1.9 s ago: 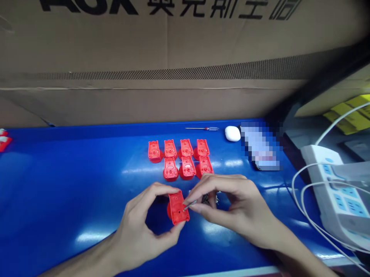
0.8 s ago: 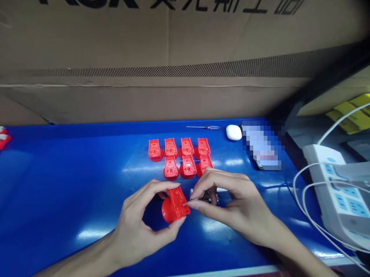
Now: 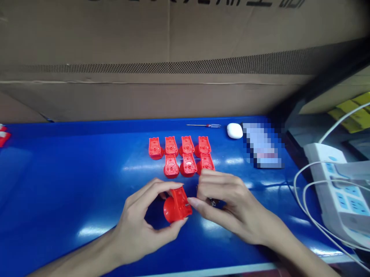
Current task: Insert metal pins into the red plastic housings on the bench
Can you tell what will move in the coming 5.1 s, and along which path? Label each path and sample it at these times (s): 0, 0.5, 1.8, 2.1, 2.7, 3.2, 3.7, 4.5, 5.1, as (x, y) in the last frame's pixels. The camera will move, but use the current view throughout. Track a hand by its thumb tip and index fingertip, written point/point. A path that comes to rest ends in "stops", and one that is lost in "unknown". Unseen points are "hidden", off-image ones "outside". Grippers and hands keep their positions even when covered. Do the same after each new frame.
left hand: (179, 214)/(182, 188) (178, 212)/(181, 186) (180, 213)/(181, 186) (180, 213)/(181, 186) (179, 213)/(179, 187) (179, 215)/(179, 188) (180, 217)/(183, 196) (182, 211)/(185, 203) (180, 211)/(187, 203)
right hand: (193, 204)/(214, 220) (190, 209)/(189, 204) (193, 208)/(191, 205) (191, 208)/(189, 204) (193, 203)/(193, 200) (193, 202)/(193, 201) (195, 196)/(195, 198) (212, 168)/(207, 167) (213, 166)/(207, 163)

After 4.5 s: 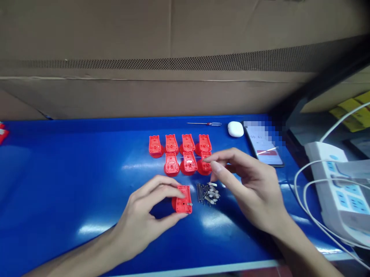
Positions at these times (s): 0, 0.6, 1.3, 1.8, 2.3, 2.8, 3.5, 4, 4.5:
right hand: (212, 166)/(208, 165) (214, 164)/(208, 161) (213, 166)/(207, 163) (213, 166)/(206, 163) (198, 209)/(185, 202) (202, 211)/(195, 218) (208, 182)/(200, 189) (216, 185)/(216, 188) (217, 187)/(217, 185)

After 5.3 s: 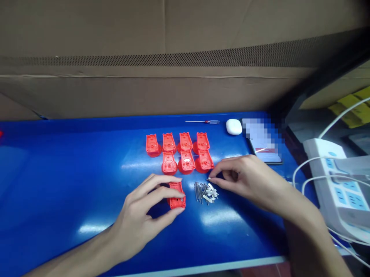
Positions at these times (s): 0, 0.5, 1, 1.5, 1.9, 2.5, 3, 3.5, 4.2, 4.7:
silver metal pin: (210, 179) (215, 177) (217, 180) (215, 184) (210, 188) (185, 199) (186, 201) (186, 202) stops
left hand: (177, 206)/(183, 199) (176, 206)/(183, 200) (176, 204)/(182, 197) (177, 204)/(182, 198) (177, 203)/(185, 194) (180, 202)/(187, 200) (181, 202)/(187, 201) (181, 203)/(188, 202) (183, 204)/(187, 202) (184, 205)/(185, 203)
right hand: (212, 181)/(210, 181) (219, 180)/(218, 179) (223, 182)/(221, 182) (219, 187)/(217, 187) (206, 193)/(208, 193) (190, 204)/(188, 203) (193, 209)/(183, 210) (186, 211)/(183, 206) (189, 199)/(188, 198) (186, 201)/(185, 201)

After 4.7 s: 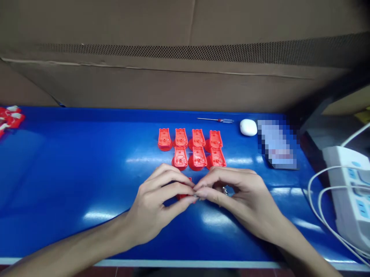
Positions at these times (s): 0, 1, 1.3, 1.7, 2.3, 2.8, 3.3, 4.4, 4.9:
left hand: (195, 199)/(197, 197) (192, 198)/(199, 195) (191, 202)/(196, 189) (189, 200)/(198, 191) (186, 195)/(194, 195) (187, 195)/(194, 195) (189, 201)/(198, 192) (187, 198)/(197, 192) (187, 199)/(197, 192)
right hand: (198, 195)/(197, 195) (196, 206)/(195, 200) (196, 205)/(194, 196) (197, 206)/(190, 195) (197, 203)/(195, 200) (196, 203)/(196, 201) (199, 202)/(197, 199) (220, 183)/(219, 185) (220, 180)/(215, 183)

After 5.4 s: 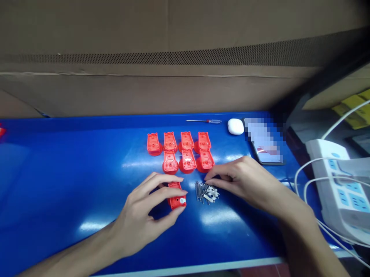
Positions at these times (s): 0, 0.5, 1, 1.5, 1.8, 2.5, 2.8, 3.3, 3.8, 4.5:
silver metal pin: (183, 201) (182, 200) (181, 199) (182, 200) (183, 202) (179, 196) (181, 192) (180, 189) (179, 184) (181, 186)
small metal screw: hidden hidden hidden (205, 181) (206, 183) (204, 191) (201, 193) (198, 197) (197, 196) (185, 197)
left hand: (178, 203)/(188, 197) (179, 204)/(188, 198) (178, 203)/(188, 196) (178, 203)/(187, 196) (181, 213)/(184, 193) (183, 211)/(183, 191) (178, 204)/(185, 189) (179, 206)/(183, 191) (180, 207)/(181, 191) (180, 209)/(182, 191)
right hand: (210, 181)/(206, 184) (210, 184)/(209, 184) (209, 186)/(206, 187) (208, 181)/(210, 185) (208, 184)/(211, 190) (205, 193)/(205, 191) (202, 193)/(202, 194) (200, 197)/(201, 196) (201, 200)/(195, 196) (191, 202)/(187, 199)

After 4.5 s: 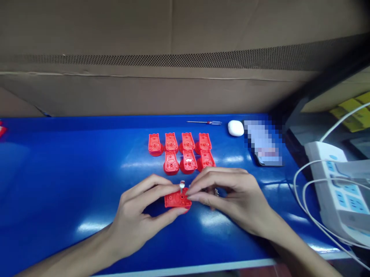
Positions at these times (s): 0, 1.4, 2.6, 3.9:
red plastic housing: (178, 199) (177, 200) (180, 203) (152, 181)
silver metal pin: (182, 186) (182, 182) (190, 199) (160, 185)
left hand: (181, 209)/(183, 191) (181, 208)/(183, 192) (182, 215)/(176, 184) (155, 195)/(149, 171)
right hand: (192, 202)/(188, 199) (190, 200)/(181, 200) (192, 203)/(188, 200) (187, 201)/(183, 200)

